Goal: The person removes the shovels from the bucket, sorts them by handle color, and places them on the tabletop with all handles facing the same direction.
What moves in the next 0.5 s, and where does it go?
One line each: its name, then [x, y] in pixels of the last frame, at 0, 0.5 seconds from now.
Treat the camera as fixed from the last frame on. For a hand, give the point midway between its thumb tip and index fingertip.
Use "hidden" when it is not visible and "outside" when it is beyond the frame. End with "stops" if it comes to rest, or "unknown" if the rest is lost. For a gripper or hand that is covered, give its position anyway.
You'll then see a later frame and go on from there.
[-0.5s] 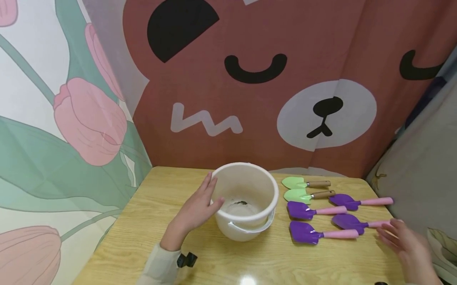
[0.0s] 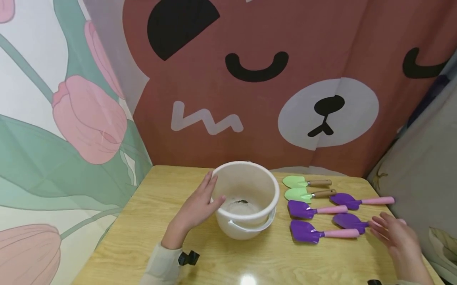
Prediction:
right hand: [386, 211] [373, 206]

